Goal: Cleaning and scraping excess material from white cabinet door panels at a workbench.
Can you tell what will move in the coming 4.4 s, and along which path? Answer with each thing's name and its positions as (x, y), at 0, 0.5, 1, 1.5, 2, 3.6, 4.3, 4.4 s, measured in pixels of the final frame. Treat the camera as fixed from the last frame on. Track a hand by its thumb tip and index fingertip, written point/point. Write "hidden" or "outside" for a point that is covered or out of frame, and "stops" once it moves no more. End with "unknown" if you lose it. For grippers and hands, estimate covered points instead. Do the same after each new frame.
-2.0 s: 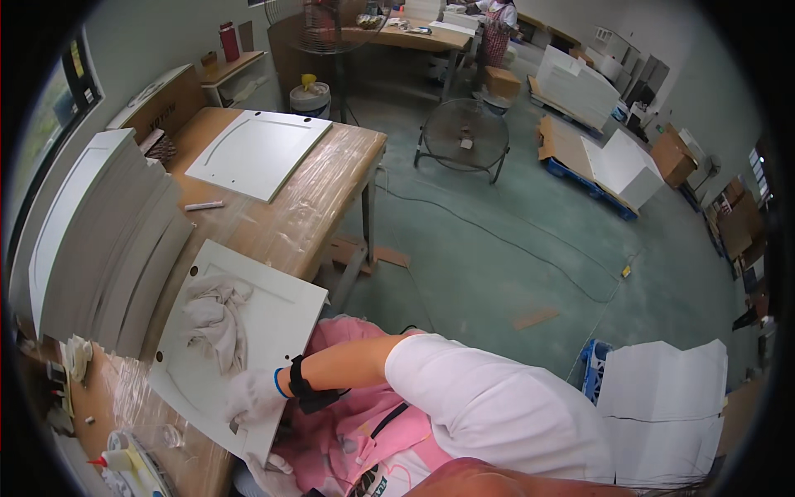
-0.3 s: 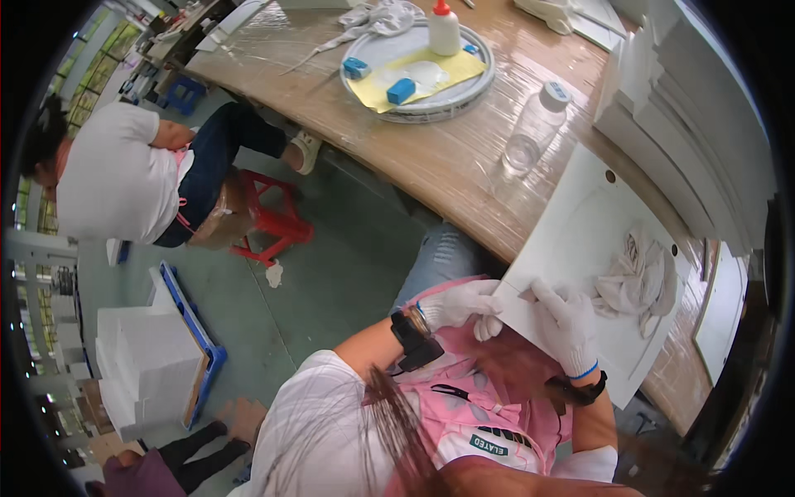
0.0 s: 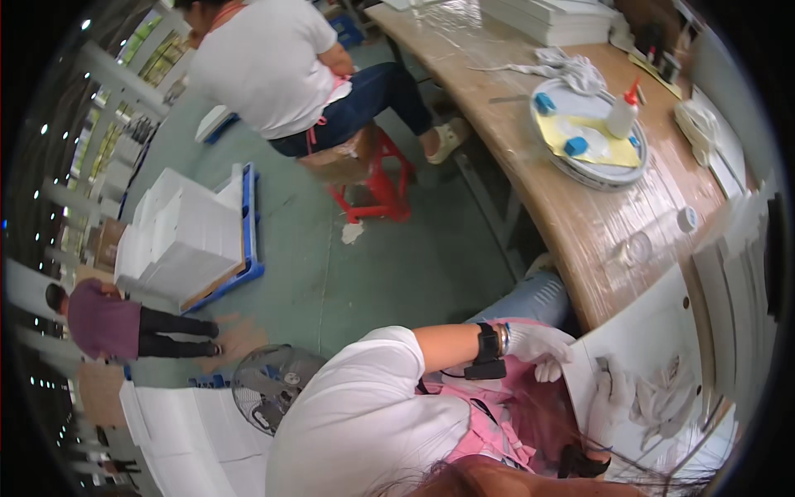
white cabinet door panel: (636, 373) (637, 367) (639, 380) (645, 383) (645, 383) (648, 360) stops
left hand: (567, 359)/(571, 365) (575, 353)/(572, 364) (563, 344)/(553, 361) (560, 334)/(564, 351) (558, 342)/(552, 357) (566, 341)/(555, 363) (573, 330)/(562, 362) (574, 330)/(562, 363)

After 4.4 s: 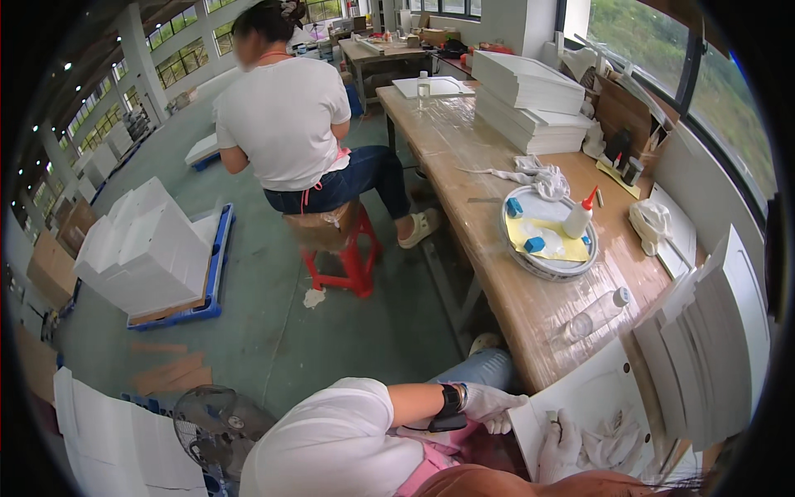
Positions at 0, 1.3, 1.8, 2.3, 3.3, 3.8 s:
white cabinet door panel: (591, 422) (586, 408) (582, 406) (580, 405) (582, 414) (591, 424)
left hand: (524, 397)/(513, 425) (518, 402)/(523, 410) (521, 401)/(518, 418) (517, 403)/(523, 416) (520, 406)/(519, 422) (514, 394)/(513, 419)

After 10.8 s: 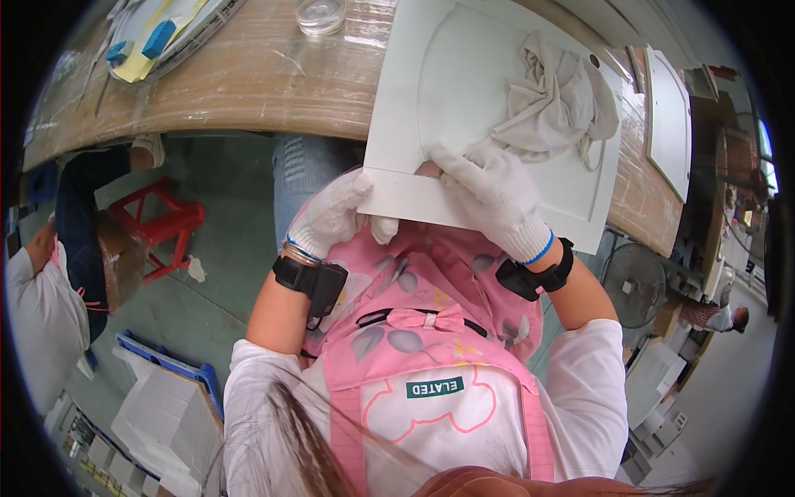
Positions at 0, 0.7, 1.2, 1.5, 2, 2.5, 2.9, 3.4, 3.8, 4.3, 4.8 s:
small metal scraper blade: (429, 169) (440, 142) (438, 142) (438, 122) (419, 173) (452, 155) (645, 245) (567, 238) (561, 236) (553, 222) (571, 220)
white cabinet door panel: (493, 112) (496, 115) (499, 116) (491, 101) (489, 108) (504, 107) (510, 123) stops
left hand: (358, 175)/(398, 191) (357, 172)/(397, 186) (359, 173)/(397, 189) (358, 169)/(390, 190) (350, 150)/(391, 163) (334, 156)/(379, 165) (342, 168)/(371, 176) (335, 168)/(366, 177) (335, 169)/(365, 176) stops
right hand: (458, 180)/(431, 151) (465, 163)/(446, 133) (469, 155)/(448, 127) (457, 133)/(444, 117) (425, 206)/(422, 217) (468, 186)/(448, 192) (634, 251)/(629, 246) (557, 260)/(576, 242) (561, 258)/(580, 240) (551, 250)/(572, 227) (553, 245)/(573, 224)

